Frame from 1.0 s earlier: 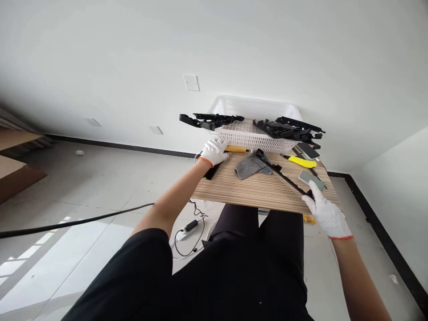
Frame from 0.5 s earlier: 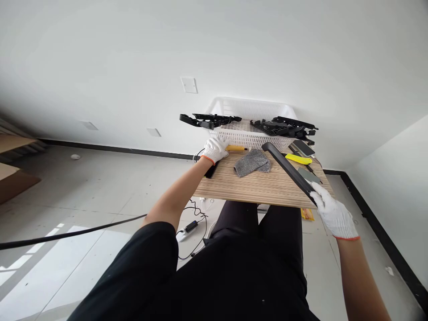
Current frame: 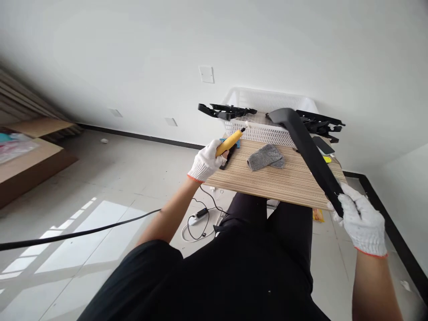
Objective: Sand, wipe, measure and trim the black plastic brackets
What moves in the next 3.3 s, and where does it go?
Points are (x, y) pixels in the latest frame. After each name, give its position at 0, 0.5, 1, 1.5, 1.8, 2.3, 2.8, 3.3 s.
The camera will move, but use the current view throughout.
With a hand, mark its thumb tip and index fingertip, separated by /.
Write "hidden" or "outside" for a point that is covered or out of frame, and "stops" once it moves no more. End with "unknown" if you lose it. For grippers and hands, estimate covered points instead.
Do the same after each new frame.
long black plastic bracket: (312, 158) (218, 135) (196, 145) (201, 150) (201, 150) (197, 158) (198, 159) (196, 156)
yellow rotary tool: (229, 143) (162, 177) (159, 190) (172, 188) (175, 186) (160, 170) (173, 169) (181, 172)
left hand: (228, 153)/(223, 148) (169, 190)/(165, 182) (151, 193)/(169, 190) (174, 194)/(175, 187) (179, 200)/(177, 185) (167, 178)/(165, 172) (164, 166)/(175, 168) (169, 172)/(184, 172)
right hand: (336, 191)/(332, 181) (241, 169)/(242, 153) (220, 171)/(219, 157) (224, 172)/(222, 159) (223, 172)/(222, 160) (217, 175)/(216, 162) (216, 174)/(215, 161) (213, 171)/(211, 158)

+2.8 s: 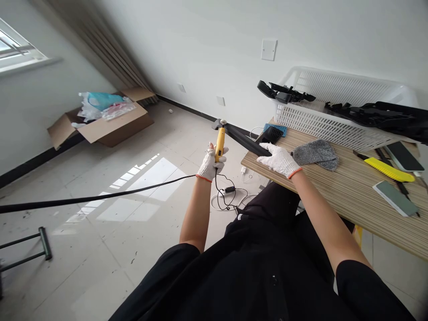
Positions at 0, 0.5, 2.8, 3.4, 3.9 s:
yellow rotary tool: (220, 144) (226, 149) (238, 161) (226, 151) (219, 150)
left hand: (214, 139)/(222, 143) (217, 145)/(228, 149) (231, 162)/(242, 164) (221, 150)/(228, 154) (213, 150)/(221, 152)
right hand: (256, 158)/(258, 146) (255, 154)/(254, 142) (261, 144)/(264, 147) (263, 149)/(267, 150) (265, 153)/(269, 152)

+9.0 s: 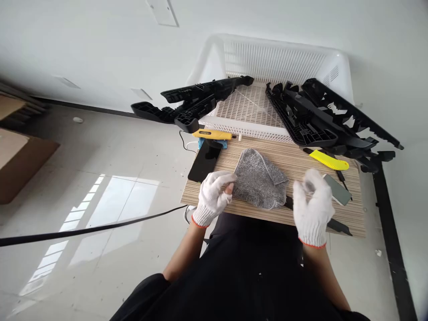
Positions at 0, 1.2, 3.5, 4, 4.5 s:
long black plastic bracket: (290, 203) (283, 201) hidden (279, 196) (275, 191)
gray wiping cloth: (259, 179) (248, 181) (227, 183) (227, 182) (221, 183)
left hand: (235, 187)/(238, 179) (235, 200)/(232, 185) unknown
right hand: (291, 181)/(302, 169) (239, 186)/(236, 182) (228, 190)/(217, 185) (221, 188)/(233, 170) (222, 186)/(226, 172)

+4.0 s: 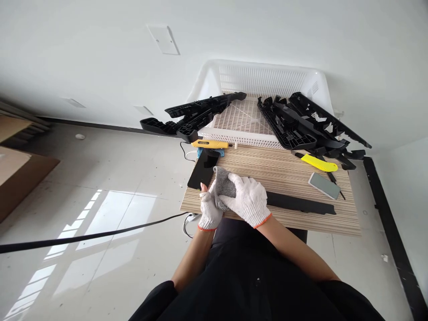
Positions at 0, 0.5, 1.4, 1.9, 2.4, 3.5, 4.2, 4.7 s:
long black plastic bracket: (276, 200) (272, 195) (268, 197) (282, 198) (266, 194) hidden (276, 202) (271, 199)
gray wiping cloth: (225, 187) (219, 188) (253, 195) (240, 200) (244, 197) (272, 209) (267, 208) (287, 209)
left hand: (204, 183)/(220, 174) (191, 188)/(213, 179) (211, 172)/(222, 180) (217, 174)/(226, 181) (212, 174)/(222, 179) unknown
right hand: (219, 193)/(230, 176) (219, 192)/(223, 178) (251, 197)/(251, 182) (238, 202)/(232, 188) (246, 201)/(238, 187) (272, 211)/(265, 197) (267, 210)/(261, 196) (287, 210)/(283, 197)

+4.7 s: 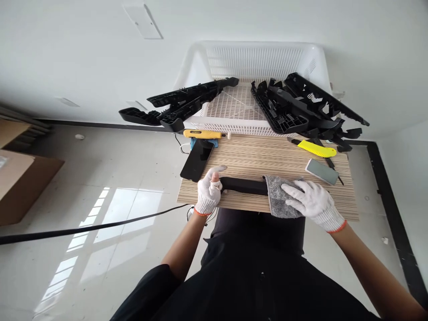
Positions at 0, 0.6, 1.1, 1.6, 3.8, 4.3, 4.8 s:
gray wiping cloth: (284, 196) (285, 196) (286, 195) (289, 202) (292, 193) stops
black smartphone: (197, 160) (201, 153) (215, 161) (242, 158) hidden hidden hidden
right hand: (284, 198)/(280, 185) (286, 197)/(282, 184) (286, 196)/(283, 183) (291, 204)/(285, 192) unknown

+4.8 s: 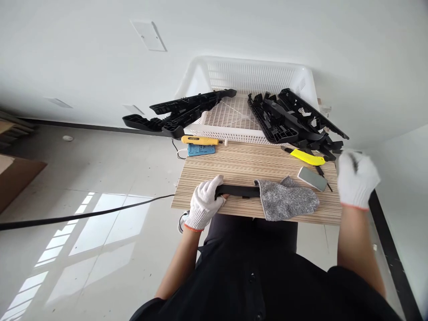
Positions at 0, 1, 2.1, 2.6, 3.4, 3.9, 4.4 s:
long black plastic bracket: (257, 192) (254, 182) (251, 187) (250, 191) (244, 187) (243, 185) (240, 187)
gray wiping cloth: (286, 199) (270, 189) (269, 195) (274, 201) (267, 191) (242, 187) (259, 187)
left hand: (223, 192)/(222, 178) (213, 182)/(219, 168) (211, 166)/(212, 169) (206, 163)/(206, 172) (192, 160)/(195, 176) (195, 159)/(198, 173) (188, 160)/(190, 174)

